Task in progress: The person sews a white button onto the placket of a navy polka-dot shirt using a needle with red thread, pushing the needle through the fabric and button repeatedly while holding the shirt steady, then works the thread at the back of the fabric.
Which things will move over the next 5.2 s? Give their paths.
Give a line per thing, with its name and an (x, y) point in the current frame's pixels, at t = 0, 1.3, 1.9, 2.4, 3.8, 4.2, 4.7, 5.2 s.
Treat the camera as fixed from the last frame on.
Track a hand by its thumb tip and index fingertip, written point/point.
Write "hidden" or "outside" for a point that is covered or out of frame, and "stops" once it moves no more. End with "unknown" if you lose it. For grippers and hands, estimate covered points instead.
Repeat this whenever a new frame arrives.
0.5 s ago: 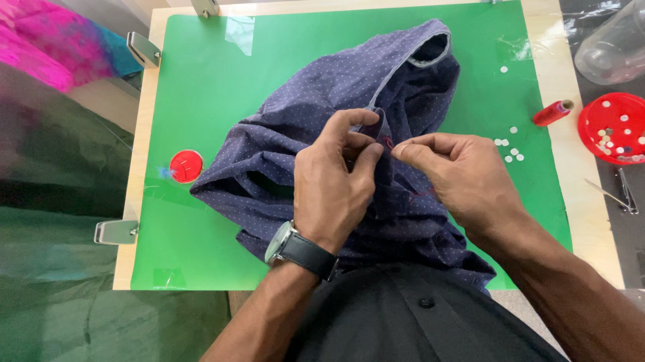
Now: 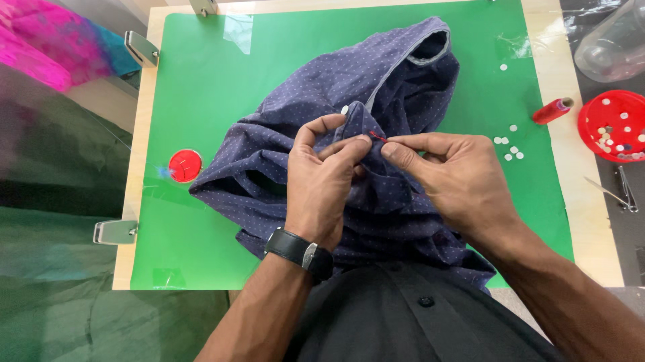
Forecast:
needle with red thread: (382, 139) (387, 137) (364, 152) (369, 147) (384, 139) (386, 127) (381, 135) (376, 139)
left hand: (364, 141)/(343, 119) (367, 133)/(380, 156) (340, 123)/(351, 148) (370, 157)/(364, 149) (379, 145)/(375, 138) (384, 136)/(382, 127) (372, 147)/(370, 132) (375, 145)/(368, 139)
right hand: (389, 149)/(385, 144) (403, 137)/(396, 140) (374, 163)/(375, 153) (383, 147)/(368, 156) (393, 138)/(386, 139) (396, 123)/(381, 127) (398, 128)/(384, 146) (389, 130)/(375, 143)

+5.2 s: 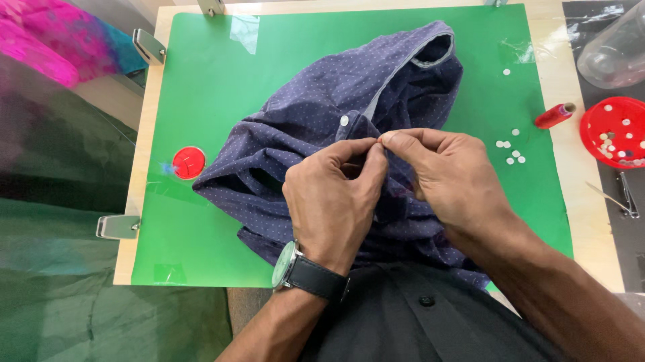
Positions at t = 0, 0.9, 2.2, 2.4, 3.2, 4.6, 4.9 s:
navy polka-dot shirt: (346, 147) (347, 146) (334, 154) (334, 151) (332, 158) stops
needle with red thread: (380, 141) (379, 148) (333, 165) (333, 164) (349, 165) (358, 165) (354, 158)
left hand: (379, 146)/(372, 141) (355, 147)/(354, 155) (308, 153)/(319, 160) (321, 158)/(335, 167) (353, 183)/(340, 188) (349, 175)/(349, 166) (350, 173)/(348, 158)
right hand: (392, 133)/(378, 145) (401, 142)/(384, 157) (343, 173)/(343, 165) (343, 174)/(338, 167) (363, 161)/(353, 177) (367, 151)/(380, 182) (369, 152)/(370, 178)

